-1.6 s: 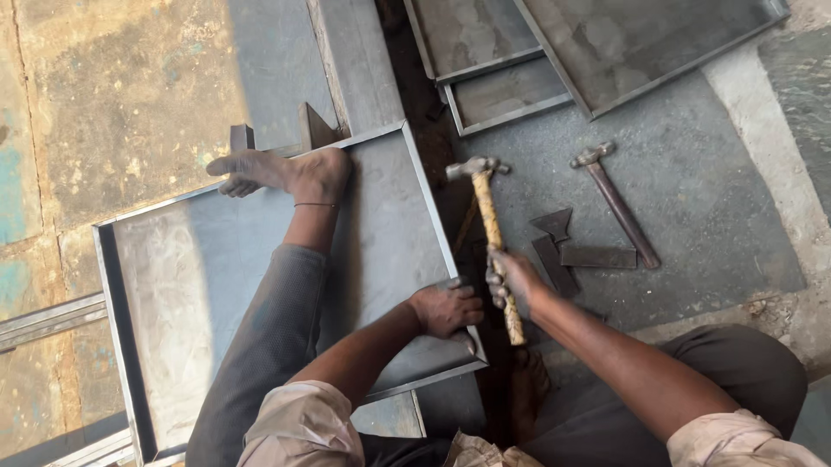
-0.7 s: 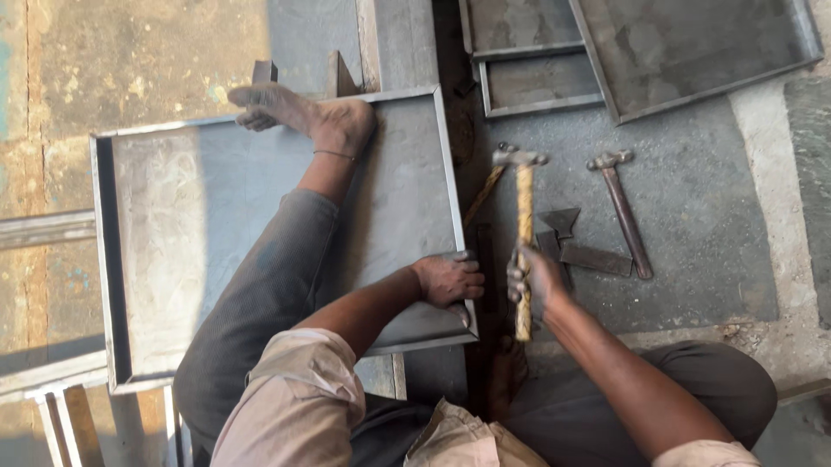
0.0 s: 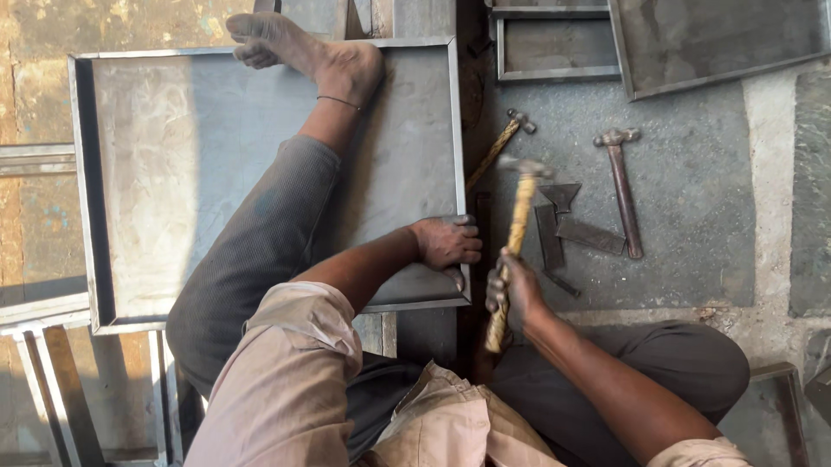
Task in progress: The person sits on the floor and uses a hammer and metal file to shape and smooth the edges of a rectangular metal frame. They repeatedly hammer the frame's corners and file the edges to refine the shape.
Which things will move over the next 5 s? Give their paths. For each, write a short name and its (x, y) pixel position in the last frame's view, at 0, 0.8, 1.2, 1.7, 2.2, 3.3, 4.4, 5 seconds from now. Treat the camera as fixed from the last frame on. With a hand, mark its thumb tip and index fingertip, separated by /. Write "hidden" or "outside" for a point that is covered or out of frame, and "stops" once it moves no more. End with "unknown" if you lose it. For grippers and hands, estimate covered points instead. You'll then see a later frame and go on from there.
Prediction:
rectangular sheet-metal tray frame: (270, 184) (273, 187) (272, 205) (297, 170) (297, 152) (326, 204) (320, 198) (309, 236)
large yellow-handled ball-peen hammer: (514, 244) (512, 197) (515, 216) (527, 249) (532, 268) (462, 254) (446, 336) (471, 212)
left hand: (455, 299)/(472, 272) (456, 301)/(476, 275) (473, 261)/(478, 230) (464, 164)/(451, 136) (469, 151)/(457, 123) (478, 287)/(475, 276) (474, 295)/(483, 281) (454, 320)/(461, 308)
right hand: (515, 259)/(508, 275) (503, 211)/(498, 227) (507, 209)/(504, 225) (521, 250)/(520, 264) (534, 276)/(533, 291) (448, 286)/(462, 239) (442, 353)/(435, 339) (474, 239)/(473, 234)

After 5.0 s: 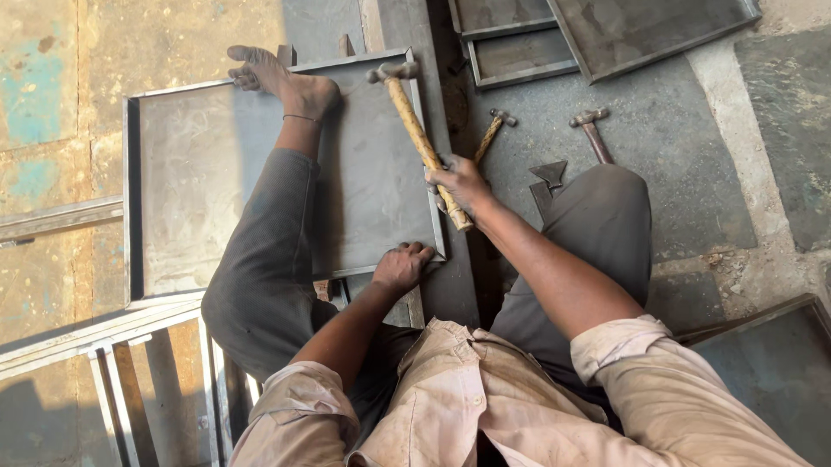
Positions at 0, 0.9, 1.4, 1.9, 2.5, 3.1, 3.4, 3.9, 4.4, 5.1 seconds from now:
rectangular sheet-metal tray frame: (283, 179) (260, 172) (277, 172) (272, 167) (268, 171) (266, 174) (247, 168) stops
large yellow-handled ball-peen hammer: (423, 143) (521, 144) (482, 146) (482, 146) (482, 146) (482, 146) (482, 146) (510, 137) (523, 92) (464, 153)
flat rectangular steel block: (571, 183) (571, 183) (571, 183) (575, 166) (483, 141) (421, 147) stops
triangular steel chisel: (551, 174) (551, 174) (551, 174) (551, 174) (551, 174) (544, 148) (541, 146) (399, 168) (421, 151) (424, 87)
dark narrow steel bar: (541, 200) (539, 188) (537, 179) (520, 194) stops
left hand: (426, 264)/(433, 254) (421, 262)/(413, 253) (423, 253)/(416, 244) (423, 258)/(415, 250) (425, 260)/(417, 252) (414, 240)/(403, 238) (400, 176)/(392, 171) (396, 144)/(390, 145) (417, 151)/(409, 145) (412, 100)/(404, 98)
right hand: (432, 175)/(432, 172) (510, 166)/(525, 168) (535, 199)/(560, 185) (564, 193)/(567, 173) (487, 160)/(501, 162) (528, 145)/(550, 136) (528, 144)/(545, 132) (482, 175)/(489, 154) (510, 138)/(520, 130) (450, 220)/(467, 223)

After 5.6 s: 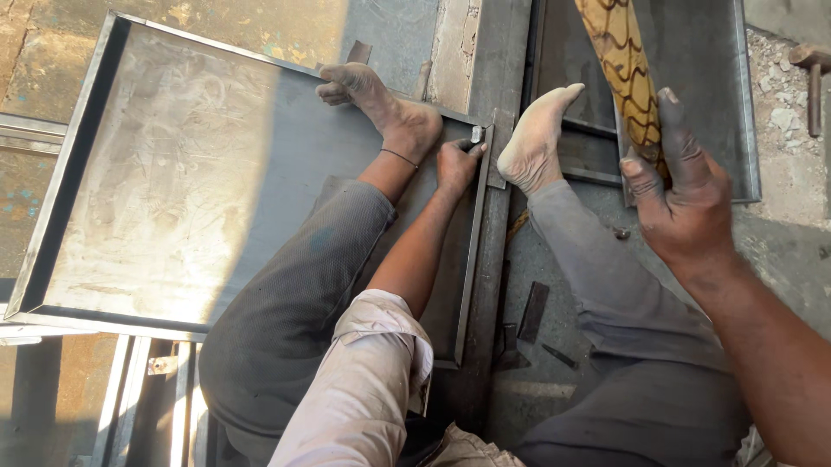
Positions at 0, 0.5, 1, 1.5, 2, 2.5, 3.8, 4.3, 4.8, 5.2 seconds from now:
large yellow-handled ball-peen hammer: (623, 71) (637, 26) (606, 39) (606, 24) (616, 46) (576, 63) (512, 196) (657, 120) (503, 155) (495, 187)
triangular steel chisel: (474, 137) (468, 118) (468, 139) (472, 127) (474, 160) (467, 179) (450, 219) (448, 190) (451, 194) (455, 208)
left hand: (484, 140)/(473, 138) (482, 146)/(469, 144) (477, 147)/(464, 146) (481, 152)/(469, 152) (477, 172)/(466, 171) (473, 183)/(461, 185) (464, 235)/(451, 239) (457, 194)/(445, 197) (461, 208)/(448, 210) (460, 212)/(446, 215)
right hand: (617, 170)/(655, 115) (589, 87)/(609, 23) (576, 93)/(609, 41) (587, 95)/(620, 28) (596, 122)/(622, 75) (585, 155)/(616, 104) (572, 260)/(550, 208) (664, 196)/(719, 125) (564, 210)/(548, 165) (553, 207)/(536, 167)

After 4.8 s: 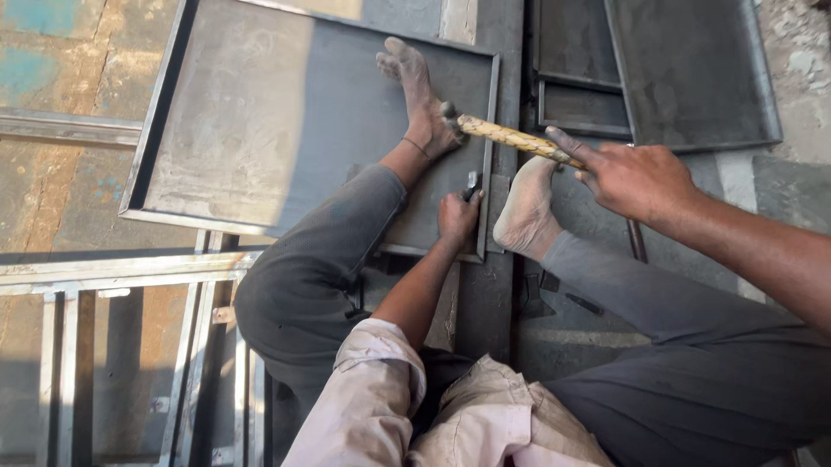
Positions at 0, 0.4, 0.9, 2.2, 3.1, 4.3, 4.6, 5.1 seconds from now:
rectangular sheet-metal tray frame: (318, 123) (318, 123) (318, 123) (318, 123) (318, 123) (357, 169) (357, 142) (353, 135)
large yellow-handled ball-peen hammer: (513, 139) (505, 194) (468, 165) (549, 242) (546, 119) outside (605, 259) (568, 103)
triangular steel chisel: (471, 184) (477, 197) (473, 200) (473, 216) (469, 220) hidden hidden hidden
left hand: (485, 196)/(473, 200) (485, 201)/(472, 205) (482, 213)/(469, 223) (454, 178)/(467, 211) (452, 184)/(466, 212) (497, 256)/(489, 221) (485, 269)/(476, 237) (498, 260)/(482, 230)
right hand: (585, 188)/(562, 143) (569, 187)/(544, 148) (573, 205)/(557, 161) (589, 243)/(551, 209) (584, 220)/(601, 170) (551, 289)/(554, 294) (476, 273)/(476, 254) (468, 171)/(470, 157)

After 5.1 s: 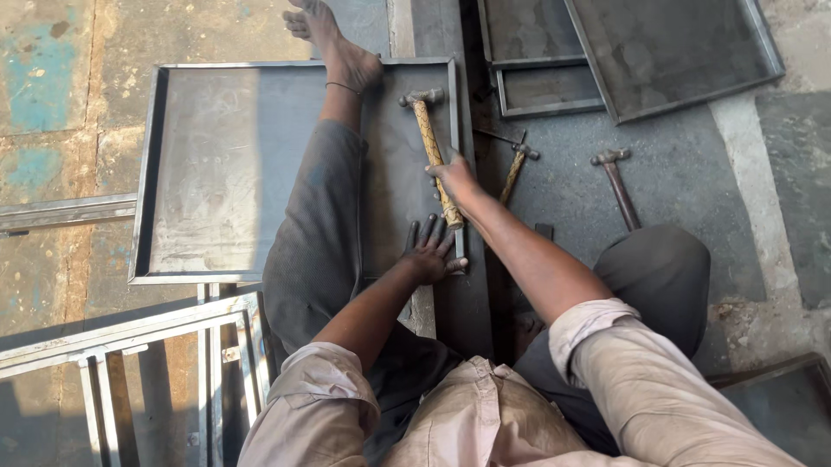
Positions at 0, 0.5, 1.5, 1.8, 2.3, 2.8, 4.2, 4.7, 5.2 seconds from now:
rectangular sheet-metal tray frame: (301, 171) (307, 156) (278, 130) stops
large yellow-handled ball-peen hammer: (435, 156) (530, 144) (524, 93) stops
flat metal file with hooked end: (500, 137) (500, 137) (519, 115) (481, 65) (506, 57) (504, 75) (511, 121) (505, 180) (500, 186)
left hand: (475, 264)/(460, 232) (470, 252)/(458, 218) (407, 151)/(389, 124) (408, 150)/(389, 125) (410, 154)/(392, 127) (411, 153)/(394, 127) (402, 151)/(386, 124) stops
right hand: (429, 179)/(431, 163) (528, 179)/(535, 178) (510, 99)/(512, 101) (448, 43)/(460, 48) (455, 39)/(479, 50) (452, 48)/(479, 60) (446, 113)/(474, 122) (446, 147)/(475, 154) (452, 182)/(480, 185)

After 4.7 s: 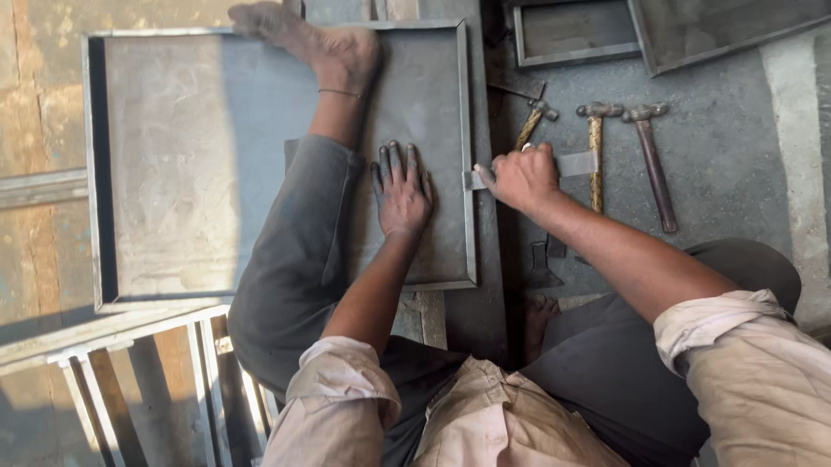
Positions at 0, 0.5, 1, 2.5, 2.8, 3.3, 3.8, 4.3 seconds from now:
rectangular sheet-metal tray frame: (279, 165) (279, 165) (279, 165) (327, 178) (365, 160) (380, 177) (376, 187) (373, 183)
flat metal file with hooked end: (530, 171) (524, 183) (524, 217) (593, 246) (597, 207) (524, 203) (546, 211) (541, 218)
left hand: (419, 156)/(401, 125) (420, 160)/(403, 129) (422, 166)/(405, 135) (463, 235)/(457, 223) (453, 263)/(431, 244) (462, 240)/(439, 234) (466, 218)/(455, 224) (493, 217)/(476, 225)
right hand: (472, 149)/(504, 157) (478, 192)/(508, 193) (482, 233)/(510, 234) (583, 219)/(586, 218) (569, 175)/(579, 168) (480, 201)/(500, 194) (503, 213)/(527, 211) (502, 219)/(530, 216)

